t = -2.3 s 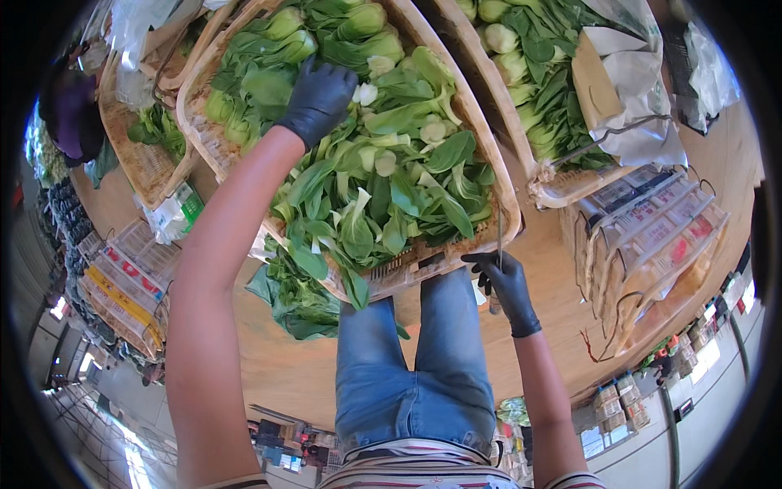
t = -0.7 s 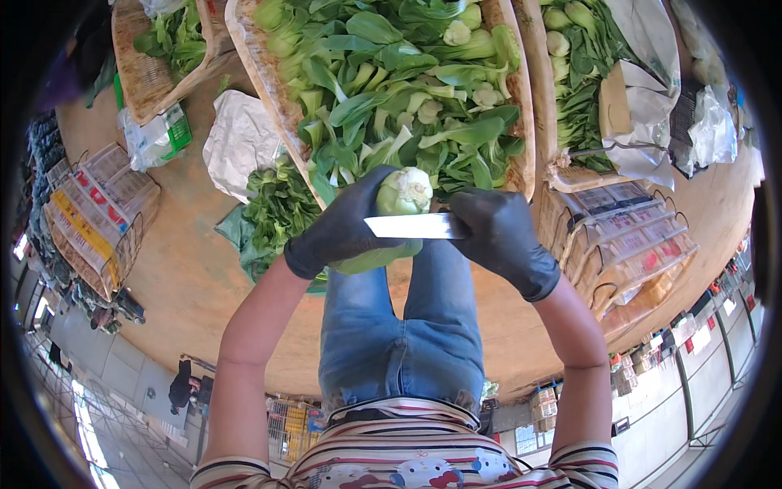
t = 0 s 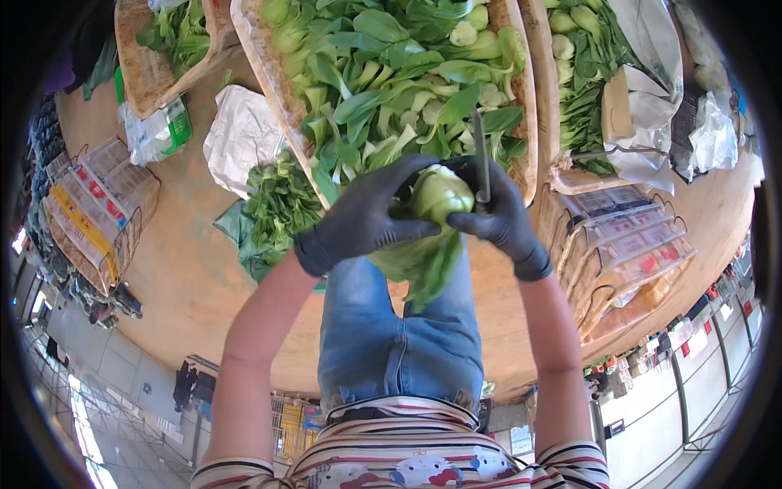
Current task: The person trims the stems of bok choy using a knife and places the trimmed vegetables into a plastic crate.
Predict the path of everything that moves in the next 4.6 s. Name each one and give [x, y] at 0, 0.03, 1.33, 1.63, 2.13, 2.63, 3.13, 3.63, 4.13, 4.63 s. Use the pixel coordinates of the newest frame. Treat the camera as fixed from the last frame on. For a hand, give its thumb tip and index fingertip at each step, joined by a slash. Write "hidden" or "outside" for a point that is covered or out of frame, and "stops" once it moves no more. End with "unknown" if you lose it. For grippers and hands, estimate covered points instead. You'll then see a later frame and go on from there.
kitchen knife: [481, 159] [483, 163] [399, 164] [461, 148] [499, 217] [445, 154] [427, 165] [451, 172] [419, 160] [387, 29]
bok choy head: [434, 214] [437, 223] [292, 228] [265, 259] hidden hidden hidden hidden hidden hidden
bok choy head: outside outside outside outside outside [396, 108] [373, 194] [418, 217] [387, 224] [237, 247]
left hand: [432, 235]/[430, 158] [429, 236]/[431, 159] [275, 229]/[277, 215] [253, 241]/[246, 223] [374, 0]/outside [405, 146]/[389, 71] [368, 242]/[365, 149] [394, 227]/[416, 157] [381, 234]/[380, 178] [239, 255]/[223, 248]
right hand: [451, 222]/[452, 167] [457, 223]/[452, 169] [380, 178]/[382, 171] [438, 150]/[440, 149] [481, 216]/[478, 214] [478, 156]/[494, 155] [448, 176]/[453, 177] [420, 230]/[431, 163] [408, 211]/[411, 168] [379, 21]/[405, 33]

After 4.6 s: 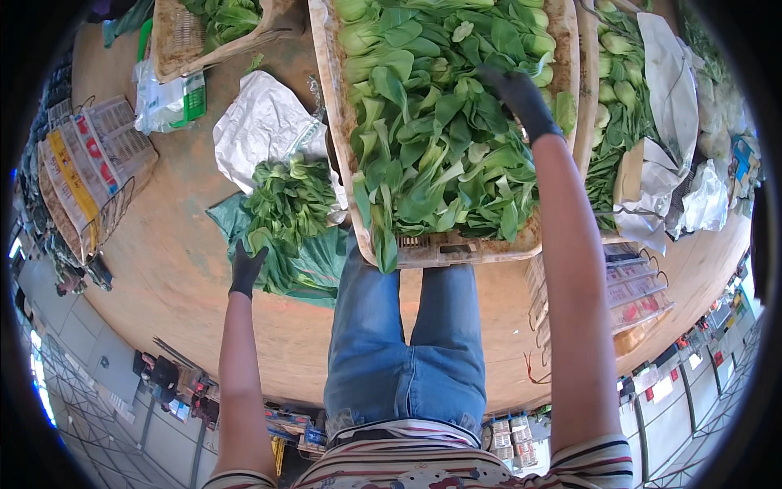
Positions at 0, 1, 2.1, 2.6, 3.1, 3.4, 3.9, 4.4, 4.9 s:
kitchen knife: [486, 73] [496, 268] [527, 215] [526, 248] [524, 203] [470, 264] [525, 167] [544, 125] [564, 76]
bok choy head: [479, 59] [484, 241] [491, 251] [490, 274] [469, 249] [466, 236] [296, 227] hidden hidden
bok choy head: hidden hidden hidden hidden hidden hidden [550, 53] [556, 53] [545, 75]
left hand: [262, 248]/[245, 235] [495, 273]/[493, 208] [486, 269]/[487, 210] [489, 227]/[503, 159] [471, 275]/[479, 220] [467, 276]/[466, 214] [307, 249]/[287, 228] [331, 237]/[317, 216] [442, 199]/[449, 137]
right hand: [485, 64]/[499, 81] [523, 263]/[539, 266] [489, 265]/[511, 213] [501, 286]/[511, 233] [522, 246]/[533, 229] [492, 262]/[504, 265] [522, 186]/[532, 191] [550, 65]/[563, 53] [557, 112]/[587, 84]

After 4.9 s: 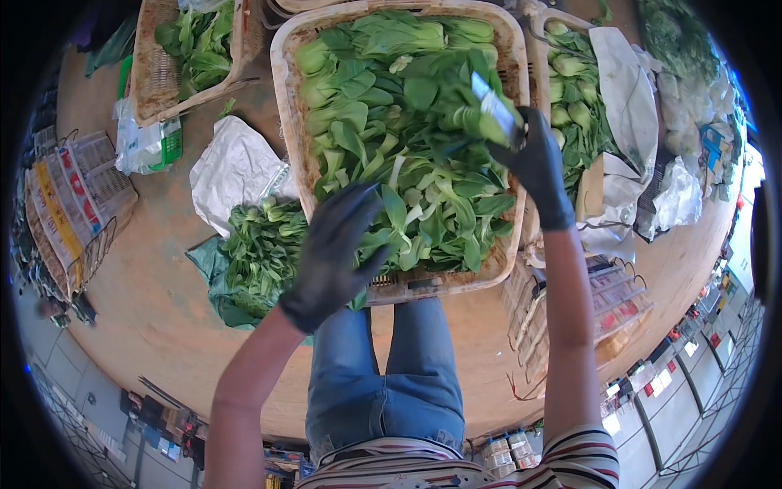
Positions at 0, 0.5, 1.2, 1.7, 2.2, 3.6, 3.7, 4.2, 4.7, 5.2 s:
kitchen knife: [494, 108] [455, 269] [482, 259] [434, 244] [421, 255] [477, 97] [445, 96] [590, 249] [498, 328] [446, 295]
bok choy head: [470, 112] [440, 262] [414, 287] [398, 284] [399, 327] [265, 278] [255, 281] hidden hidden hidden
bok choy head: hidden hidden hidden hidden hidden [466, 116] [446, 120] [479, 196] [408, 277] [402, 299]
left hand: [379, 247]/[375, 193] [449, 288]/[440, 220] [421, 315]/[407, 249] [394, 308]/[389, 244] [400, 327]/[410, 277] [246, 314]/[233, 301] [262, 301]/[248, 287] [396, 241]/[419, 234] [407, 323]/[410, 228] [407, 334]/[397, 261]
right hand: [489, 144]/[518, 111] [490, 272]/[499, 274] [447, 291]/[460, 232] [451, 291]/[445, 243] [437, 290]/[435, 273] [450, 94]/[460, 90] [448, 128]/[456, 100] [516, 226]/[522, 206] [501, 314]/[516, 322] [451, 284]/[462, 282]

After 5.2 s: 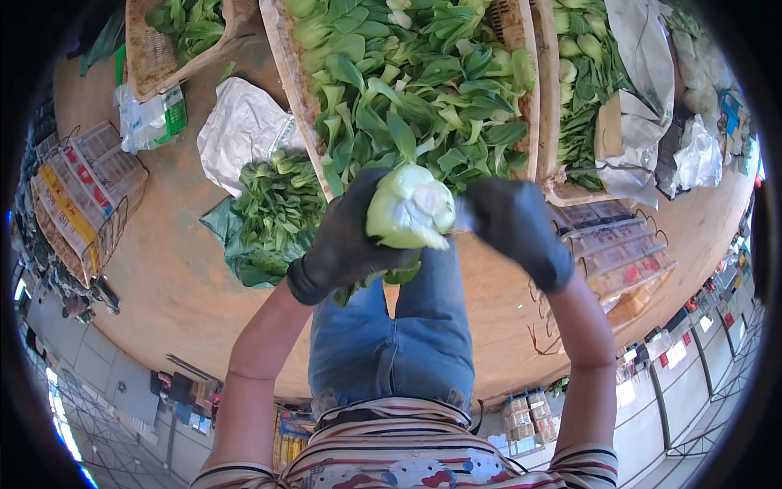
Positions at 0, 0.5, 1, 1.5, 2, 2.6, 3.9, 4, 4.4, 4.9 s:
kitchen knife: [457, 215] [482, 156] [432, 195] [496, 36] [513, 70] [547, 163] [483, 131] [485, 154] [520, 74] [515, 24]
bok choy head: [406, 214] [407, 196] [361, 264] [260, 281] [270, 235] hidden hidden hidden hidden hidden
bok choy head: hidden hidden hidden hidden [501, 77] [495, 172] [394, 236] [380, 220] [253, 262] [267, 181]
bok choy head: hidden hidden hidden hidden hidden hidden hidden hidden [491, 63] [477, 37]
loose bok choy leaf: hidden hidden hidden hidden hidden hidden [477, 255] [440, 223] [446, 151] [446, 151]
left hand: [413, 256]/[398, 172] [398, 237]/[385, 156] [362, 271]/[402, 234] [262, 273]/[250, 255] [287, 251]/[272, 240] [494, 217]/[488, 123] [396, 239]/[430, 201] [372, 212]/[410, 183] [241, 250]/[240, 245] [279, 187]/[270, 177]
right hand: [462, 202]/[474, 200] [460, 218]/[454, 163] [431, 243]/[414, 210] [504, 65]/[502, 44] [514, 95]/[506, 67] [510, 198]/[526, 137] [481, 206]/[458, 178] [465, 184]/[464, 149] [510, 82]/[514, 79] [488, 39]/[491, 39]

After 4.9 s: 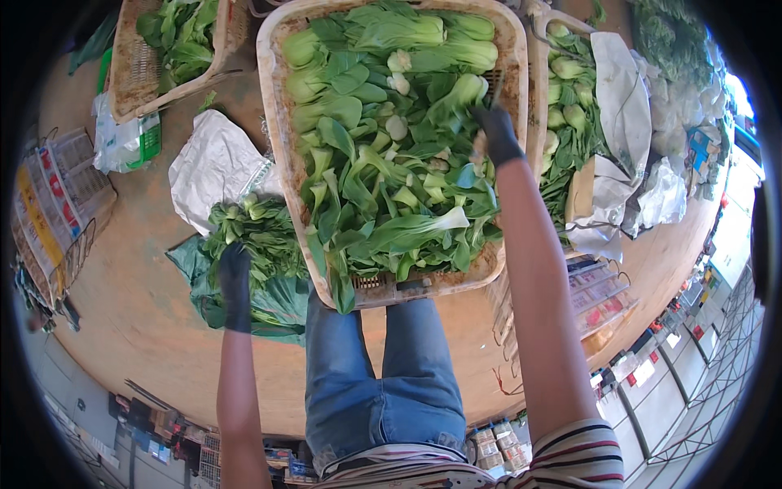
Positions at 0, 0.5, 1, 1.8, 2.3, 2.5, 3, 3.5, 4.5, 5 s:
kitchen knife: [497, 92] [479, 278] [488, 251] [456, 231] [432, 228] [481, 196] [493, 129] [501, 61] [438, 274] [472, 298]
bok choy head: [457, 104] [427, 278] [427, 316] [414, 285] [344, 303] [256, 281] [247, 267] hidden hidden hidden
bok choy head: [467, 55] [467, 55] [467, 55] [467, 55] [467, 55] [467, 55] [477, 50] [469, 57] [469, 354] [455, 359]
left hand: [248, 254]/[237, 241] [434, 304]/[418, 251] [433, 344]/[428, 279] [418, 292]/[408, 245] [332, 309]/[340, 272] [246, 297]/[243, 283] [247, 289]/[231, 275] [283, 257]/[260, 223] [421, 350]/[422, 298] [417, 352]/[420, 294]
right hand: [468, 107]/[470, 106] [474, 289]/[491, 288] [474, 258]/[478, 257] [436, 283]/[448, 243] [439, 263]/[453, 248] [475, 203]/[486, 205] [476, 64]/[490, 43] [475, 96]/[499, 72] [457, 287]/[464, 284] [450, 339]/[449, 288]

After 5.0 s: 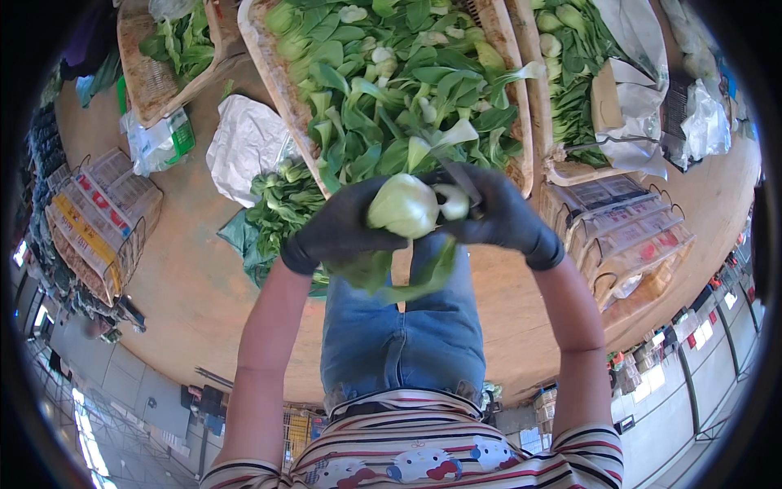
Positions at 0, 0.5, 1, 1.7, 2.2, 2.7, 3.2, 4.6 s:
kitchen knife: [459, 181] [457, 139] [447, 175] [467, 74] outside outside [430, 15] [427, 151]
bok choy head: [398, 210] [409, 182] [381, 208] [270, 238] hidden hidden hidden hidden
bok choy head: outside outside outside outside outside outside [316, 35] [391, 165]
left hand: [407, 245]/[408, 186] [419, 224]/[394, 153] [394, 244]/[393, 189] [287, 243]/[272, 232] [292, 242]/[284, 217] [408, 212]/[413, 131] [394, 93]/[379, 47] [417, 213]/[388, 146]
right hand: [442, 229]/[433, 171] [415, 205]/[433, 150] [454, 203]/[463, 188] [462, 93]/[469, 96] outside [406, 4]/outside [430, 64]/[439, 29] [403, 215]/[420, 148]

